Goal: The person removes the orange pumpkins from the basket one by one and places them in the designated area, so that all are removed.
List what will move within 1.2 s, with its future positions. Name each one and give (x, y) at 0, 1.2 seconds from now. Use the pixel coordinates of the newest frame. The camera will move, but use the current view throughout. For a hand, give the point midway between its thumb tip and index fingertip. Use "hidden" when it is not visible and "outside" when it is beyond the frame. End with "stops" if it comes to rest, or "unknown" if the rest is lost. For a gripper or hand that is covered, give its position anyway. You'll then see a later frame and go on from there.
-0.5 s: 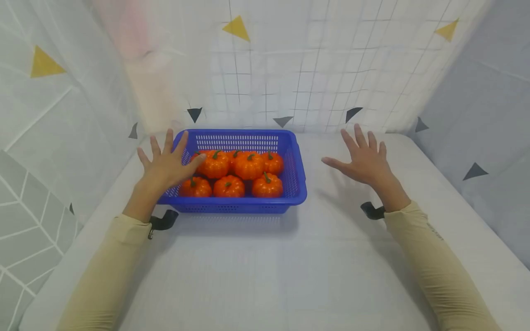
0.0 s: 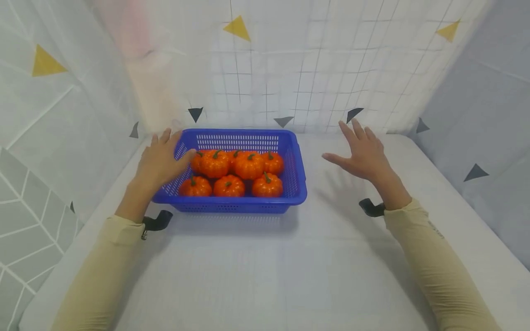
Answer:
left hand: (193, 140) (178, 149)
right hand: (338, 139) (296, 126)

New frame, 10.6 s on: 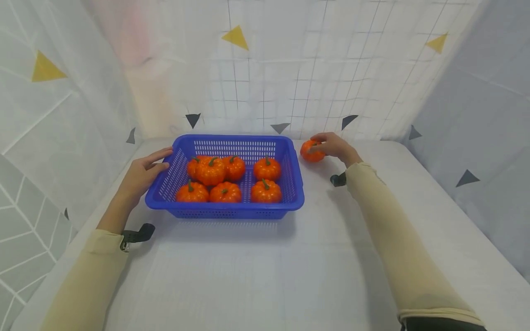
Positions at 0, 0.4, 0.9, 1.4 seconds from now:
right hand: (315, 145) (315, 147) (315, 147) (310, 134)

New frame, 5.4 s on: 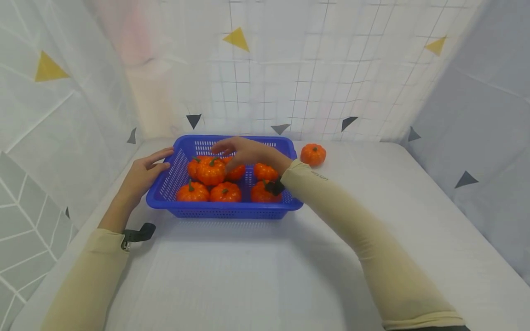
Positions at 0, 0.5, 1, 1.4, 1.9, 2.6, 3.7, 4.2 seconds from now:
small orange pumpkin: (211, 171) (211, 171) (212, 171) (211, 170) (213, 169) (218, 167) (231, 151) hidden
right hand: (222, 162) (219, 166) (218, 167) (216, 167) (216, 167) (221, 165) (235, 150) unknown

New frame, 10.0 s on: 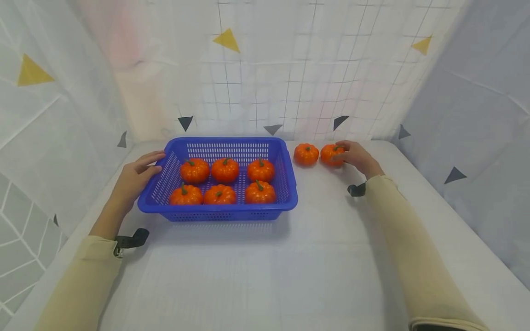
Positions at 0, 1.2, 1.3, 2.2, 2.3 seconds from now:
right hand: (339, 152) (340, 135) (339, 131) (299, 125) unknown

